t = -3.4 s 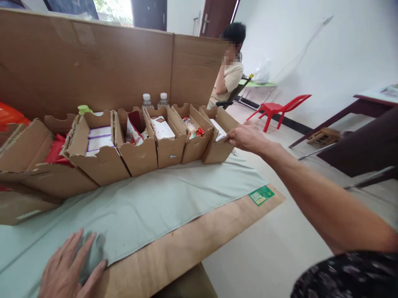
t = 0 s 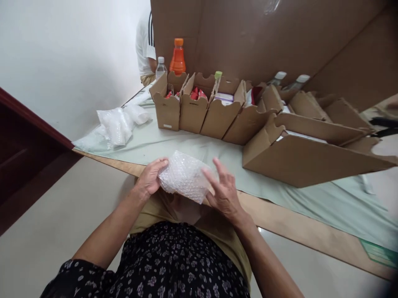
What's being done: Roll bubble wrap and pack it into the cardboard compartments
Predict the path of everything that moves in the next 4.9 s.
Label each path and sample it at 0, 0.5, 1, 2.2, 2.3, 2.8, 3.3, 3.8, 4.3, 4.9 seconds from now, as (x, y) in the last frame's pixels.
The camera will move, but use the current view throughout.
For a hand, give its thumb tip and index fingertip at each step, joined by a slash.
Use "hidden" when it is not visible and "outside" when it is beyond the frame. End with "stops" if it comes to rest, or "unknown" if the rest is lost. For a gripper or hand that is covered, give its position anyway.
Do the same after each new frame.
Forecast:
bubble wrap sheet: (185, 176) (223, 184) (215, 171) (220, 172) (215, 174) (212, 171) (216, 177) (213, 186) (205, 184) (211, 187)
left hand: (171, 161)/(167, 162) (185, 196)/(187, 180) (181, 152)/(181, 141) (193, 169)/(198, 163) (194, 169)/(198, 164) (193, 168)/(199, 156) (196, 165)/(194, 166) (185, 204)/(183, 193) (189, 182)/(191, 166) (170, 188)/(177, 179)
right hand: (206, 185)/(199, 171) (257, 179)/(252, 178) (256, 184)/(261, 184) (243, 182)/(239, 178) (234, 174)/(230, 167) (224, 167)/(222, 167) (239, 177)/(234, 172) (241, 217)/(243, 212) (217, 189)/(220, 176) (253, 222)/(243, 212)

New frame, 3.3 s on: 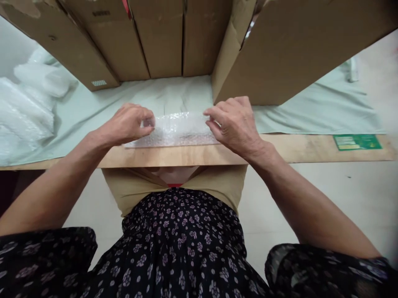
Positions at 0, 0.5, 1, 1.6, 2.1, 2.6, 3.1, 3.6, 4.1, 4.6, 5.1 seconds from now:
bubble wrap sheet: (180, 129) (175, 143) (174, 143) (178, 143) (174, 138) (174, 139) (186, 135) (178, 122) (181, 122) (185, 121) (178, 119)
left hand: (153, 124)/(153, 125) (147, 178)/(146, 165) (156, 147)/(153, 127) (132, 164)/(139, 150) (119, 136)/(117, 139) (126, 141)/(118, 144) (170, 67)/(170, 59) (162, 152)/(166, 128) (166, 143)/(169, 124) (172, 140)/(173, 121) (171, 157)/(178, 146)
right hand: (207, 117)/(202, 113) (215, 164)/(218, 157) (189, 142)/(190, 124) (233, 160)/(223, 154) (235, 134)/(237, 141) (221, 131)/(225, 133) (201, 181)/(209, 155) (203, 139)/(190, 130) (192, 151)/(191, 138) (189, 155)/(185, 144) (189, 153)/(180, 148)

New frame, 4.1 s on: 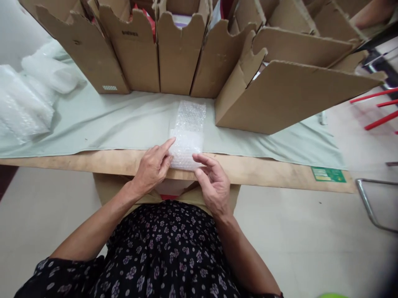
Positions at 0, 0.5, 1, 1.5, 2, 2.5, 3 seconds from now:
bubble wrap sheet: (187, 139) (189, 138) (183, 135) (183, 140) (185, 145) (179, 167) (176, 184)
left hand: (170, 157)/(175, 139) (174, 153)/(177, 136) (172, 170)/(180, 161) (170, 157)/(173, 148) (172, 151)/(172, 142) (176, 177)/(175, 164) (173, 177)/(174, 170)
right hand: (195, 168)/(195, 156) (190, 171)/(187, 159) (189, 168)/(181, 163) (190, 169)/(187, 160) (190, 164)/(189, 152) (188, 174)/(183, 166) (191, 176)/(189, 177)

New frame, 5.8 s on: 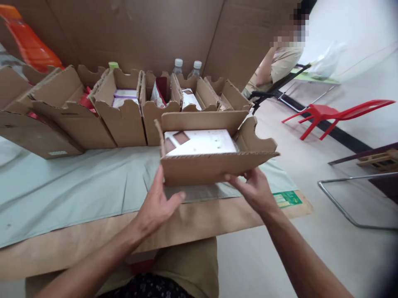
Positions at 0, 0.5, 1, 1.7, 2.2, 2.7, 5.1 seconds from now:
cardboard compartment with white carton: (211, 151) (180, 149) (174, 163) (270, 192) (301, 160) (257, 114) hidden
bubble wrap sheet: hidden (214, 151) (206, 163) hidden hidden hidden hidden
right hand: (221, 173)/(227, 166) (192, 181)/(203, 166) (193, 193)/(204, 179) (256, 224)/(267, 212) (280, 182)/(334, 179) (245, 138)/(266, 130) (132, 203)/(124, 197)

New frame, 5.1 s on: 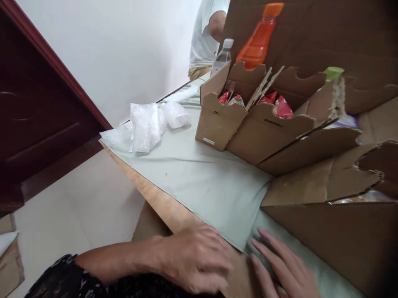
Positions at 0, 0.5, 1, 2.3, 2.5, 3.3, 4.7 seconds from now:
bubble wrap sheet: (176, 116) (176, 116) (180, 219) outside outside outside outside
left hand: (228, 282)/(229, 277) (179, 134)/(177, 127) (177, 200)/(178, 189) (222, 245)/(217, 230) (227, 231)/(216, 213) (258, 285)/(270, 255) (227, 239)/(221, 238)
right hand: (254, 260)/(247, 241) (234, 223)/(224, 215) (234, 256)/(259, 213) outside outside outside outside

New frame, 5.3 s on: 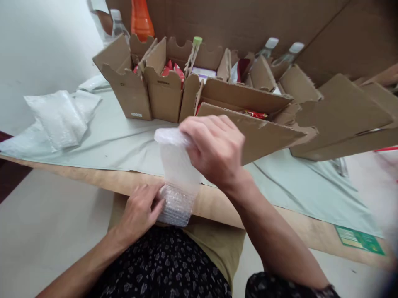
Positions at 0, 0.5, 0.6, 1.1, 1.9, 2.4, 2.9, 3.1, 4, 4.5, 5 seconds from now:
cardboard compartment with clear and red snack bag: (252, 120) (252, 120) (252, 120) (252, 120) (252, 120) (252, 120) (252, 120) (252, 120) (252, 120) (252, 120) (238, 130)
bubble wrap sheet: (178, 176) (168, 169) (168, 169) (170, 168) (169, 164) (168, 164) (167, 166) (169, 181) (185, 201) (275, 191) (306, 127)
left hand: (161, 195)/(165, 183) (139, 213)/(151, 200) (140, 216)/(154, 202) (159, 200)/(165, 196) (162, 201)/(168, 188) (160, 189)/(162, 179) (161, 179)/(160, 168) (159, 194)/(162, 180) (180, 203)/(181, 180) (212, 124)/(234, 95) (203, 144)/(218, 140)
right hand: (187, 129)/(179, 132) (200, 178)/(187, 167) (209, 204)/(197, 191) (188, 209)/(189, 185) (180, 196)/(174, 194) (177, 192)/(170, 189) (175, 188)/(170, 181) (176, 192)/(172, 183) (187, 219)/(195, 174) (284, 188)/(282, 175) (327, 119)/(325, 109)

